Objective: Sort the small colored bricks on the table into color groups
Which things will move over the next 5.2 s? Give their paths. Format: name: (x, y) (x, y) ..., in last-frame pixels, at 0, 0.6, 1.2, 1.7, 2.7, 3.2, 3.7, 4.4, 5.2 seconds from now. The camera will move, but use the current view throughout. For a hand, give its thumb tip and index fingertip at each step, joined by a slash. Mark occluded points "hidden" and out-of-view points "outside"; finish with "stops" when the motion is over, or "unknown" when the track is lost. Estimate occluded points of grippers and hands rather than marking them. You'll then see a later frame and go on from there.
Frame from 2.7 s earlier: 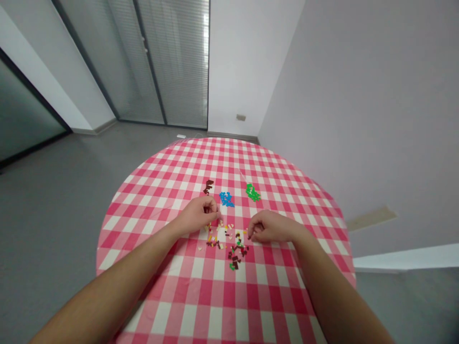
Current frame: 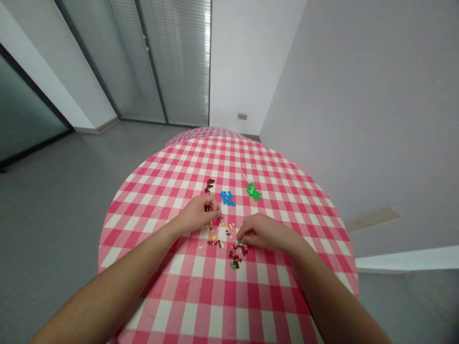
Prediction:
small green brick: (240, 244) (239, 244) (246, 230) (264, 199) (256, 199) hidden hidden hidden hidden
small green brick: (233, 266) (233, 266) (233, 266) (233, 266) (233, 266) (233, 266) (226, 247) (226, 250) (226, 251)
right hand: (247, 239)/(237, 246) (245, 243)/(238, 248) (252, 232)/(248, 235) (264, 200)/(267, 199) (257, 201)/(255, 203) (238, 273)/(227, 269) (233, 246)/(227, 250) (232, 252)/(227, 255) (232, 252)/(227, 256)

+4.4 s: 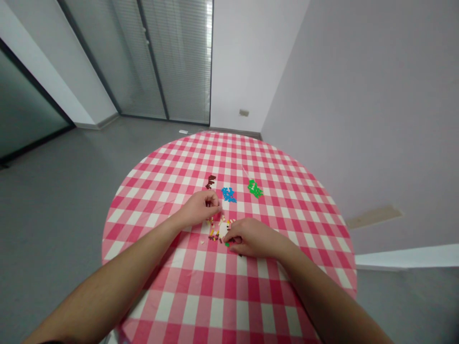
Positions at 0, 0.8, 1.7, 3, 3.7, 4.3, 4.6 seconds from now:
small green brick: (227, 245) (227, 246) (226, 244) (228, 236) (227, 235) (240, 221) (240, 218)
right hand: (233, 247)/(228, 250) (233, 247)/(228, 250) (232, 246)/(229, 248) (230, 236)/(220, 231) (229, 237)/(222, 232) (242, 225)/(236, 217) (239, 219)/(236, 212)

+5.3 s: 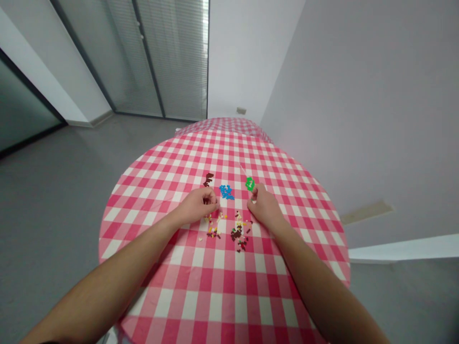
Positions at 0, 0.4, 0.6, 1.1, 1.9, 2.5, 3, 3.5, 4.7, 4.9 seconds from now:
small green brick: (235, 231) (235, 231) (235, 231) (235, 231) (229, 230) (264, 195) (260, 194) hidden hidden hidden
small green brick: hidden hidden hidden hidden hidden hidden hidden hidden (236, 233) (245, 216)
right hand: (252, 200)/(252, 194) (256, 196)/(263, 193) (257, 195)/(263, 192) (239, 223)/(236, 227) (234, 230)/(228, 235) (266, 193)/(263, 195) (262, 194)/(261, 197) (251, 214)/(249, 218) (243, 235)/(241, 238) (249, 217)/(245, 220)

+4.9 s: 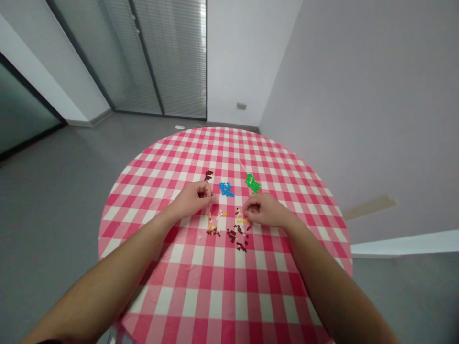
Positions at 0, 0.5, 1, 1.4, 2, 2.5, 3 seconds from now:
small green brick: (245, 213) (260, 192) (259, 192) hidden hidden hidden hidden
right hand: (249, 214)/(245, 217) (261, 193)/(258, 196) (261, 192)/(258, 194) (253, 194)/(250, 197) (226, 217)/(223, 221) (231, 206)/(228, 209) (228, 205)/(226, 213)

